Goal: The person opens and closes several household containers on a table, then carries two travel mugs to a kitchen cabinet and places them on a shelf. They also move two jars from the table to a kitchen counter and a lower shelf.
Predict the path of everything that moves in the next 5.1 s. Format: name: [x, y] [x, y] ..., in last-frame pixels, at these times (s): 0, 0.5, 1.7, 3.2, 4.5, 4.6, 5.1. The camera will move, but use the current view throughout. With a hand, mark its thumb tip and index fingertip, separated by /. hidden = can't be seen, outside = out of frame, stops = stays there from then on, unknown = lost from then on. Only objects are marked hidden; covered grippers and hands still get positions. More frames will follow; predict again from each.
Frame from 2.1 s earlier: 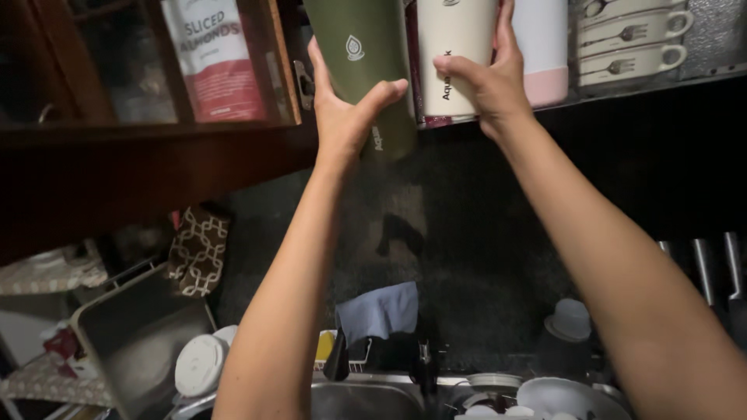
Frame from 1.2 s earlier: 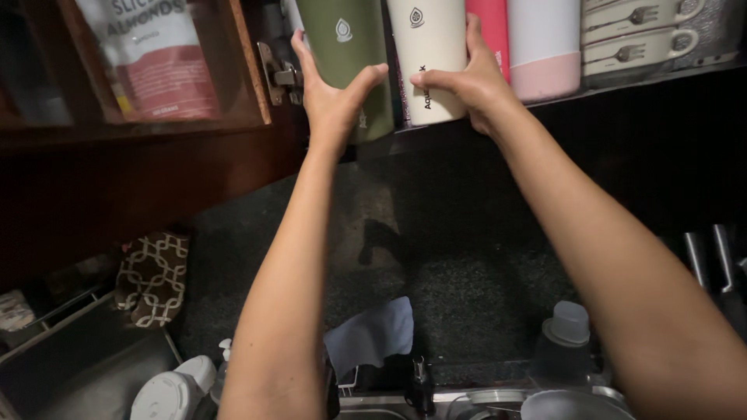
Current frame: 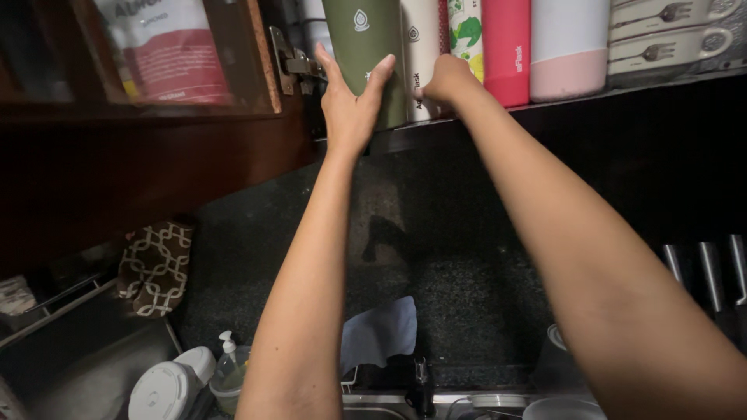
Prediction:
olive green travel mug: [365, 37] [373, 45] [380, 44] [379, 50] hidden hidden hidden
left hand: [389, 60]/[313, 41] [406, 94]/[325, 30] [406, 93]/[366, 66] [411, 110]/[336, 50] [360, 402]/[303, 336] outside unknown
right hand: [415, 96]/[435, 83] [424, 94]/[411, 50] [422, 46]/[422, 47] [426, 128]/[420, 95] [454, 305]/[440, 192] [455, 358]/[420, 216] unknown

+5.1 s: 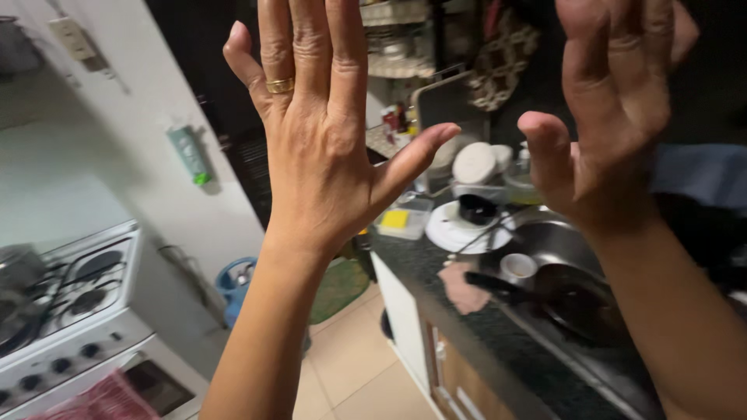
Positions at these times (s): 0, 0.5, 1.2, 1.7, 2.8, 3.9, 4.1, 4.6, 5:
left hand: [450, 133]/outside [166, 217]/outside outside outside unknown
right hand: [529, 124]/outside [163, 194]/[183, 102] outside outside unknown

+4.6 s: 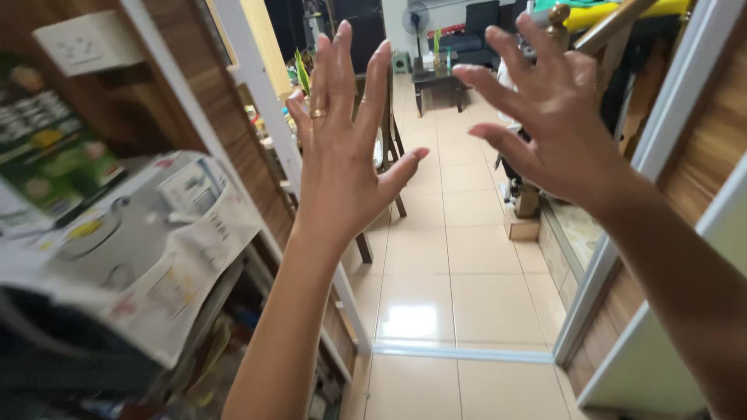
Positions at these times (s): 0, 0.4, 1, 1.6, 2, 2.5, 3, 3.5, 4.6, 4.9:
left hand: [426, 155]/[389, 49] [399, 116]/[360, 22] [422, 94]/[388, 6] [407, 89]/[374, 21] [412, 71]/[385, 10] [392, 79]/[363, 30] [368, 98]/[339, 65] [351, 99]/[325, 74] [329, 121]/[304, 113] [336, 125]/[307, 114]
right hand: [470, 131]/[462, 68] [442, 110]/[428, 59] [448, 94]/[434, 50] [433, 93]/[415, 48] [447, 50]/[434, 19] [428, 63]/[414, 43] [400, 76]/[387, 63] [376, 81]/[364, 71] [341, 99]/[329, 93] [342, 97]/[333, 92]

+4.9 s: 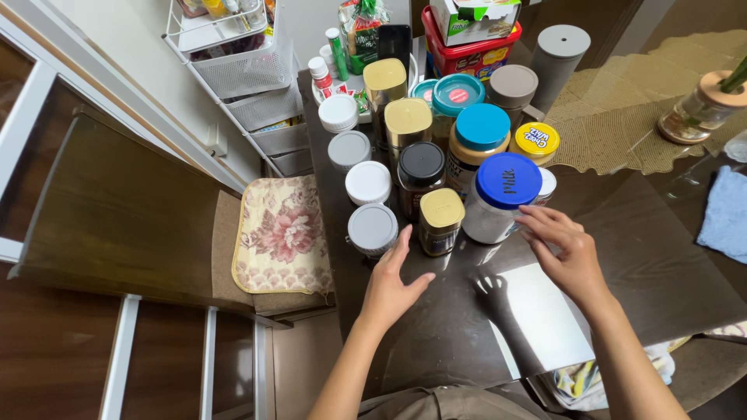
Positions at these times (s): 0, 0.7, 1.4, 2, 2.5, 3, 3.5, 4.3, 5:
gold-lidded Nescafe coffee jar: [440, 223] [433, 233] [428, 240] [428, 241] [427, 254] [364, 282] [198, 380] outside outside
blue-lidded Skippy jar marked Milk: [500, 198] [488, 218] [484, 233] [483, 240] [480, 247] [428, 259] [307, 274] [123, 303] outside
left hand: [432, 277]/[408, 225] [447, 250]/[403, 201] [439, 270]/[407, 212] [440, 272]/[412, 214] [441, 273]/[429, 239] [389, 290]/[373, 258] [254, 365]/[239, 336] [81, 414]/[63, 403] outside
right hand: [526, 237]/[520, 216] [471, 234]/[477, 186] [499, 260]/[507, 189] [490, 278]/[497, 225] [501, 247]/[496, 219] [457, 266]/[438, 220] [345, 266]/[332, 230] [165, 287]/[154, 261] outside

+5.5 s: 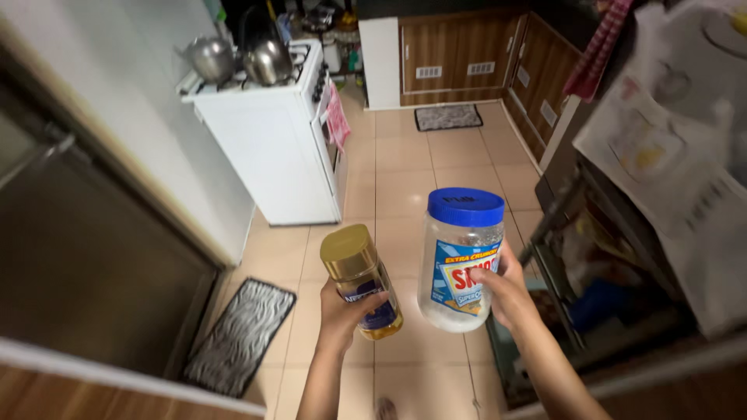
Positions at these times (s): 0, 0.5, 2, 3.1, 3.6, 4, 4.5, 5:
gold-lidded Nescafe coffee jar: [362, 282] [335, 137] outside outside outside outside outside outside
blue-lidded Skippy jar marked Milk: [461, 259] [433, 132] outside outside outside outside outside outside
left hand: [384, 295]/[370, 271] [353, 157]/[344, 143] outside outside outside outside outside outside
right hand: [472, 271]/[479, 228] [435, 136]/[452, 115] outside outside outside outside outside outside

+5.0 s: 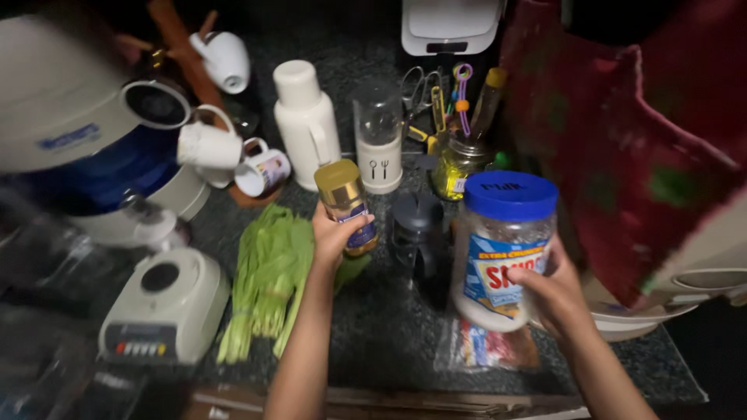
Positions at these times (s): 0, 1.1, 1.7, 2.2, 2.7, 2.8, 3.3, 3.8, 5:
gold-lidded Nescafe coffee jar: [347, 208] [327, 192] [333, 181] [380, 155] [380, 155] [380, 155] hidden hidden hidden
blue-lidded Skippy jar marked Milk: [502, 251] [438, 243] [440, 248] [442, 241] [401, 256] [379, 276] outside outside hidden
left hand: [368, 217]/[346, 195] [347, 211]/[306, 181] [342, 204]/[324, 197] [336, 182]/[323, 166] [400, 322]/[349, 237] [390, 338]/[323, 258] outside outside unknown
right hand: [510, 275]/[524, 226] [445, 263]/[456, 216] [448, 269]/[462, 218] [446, 265]/[467, 216] [406, 280]/[424, 219] [383, 303]/[402, 229] outside/[253, 356] outside unknown

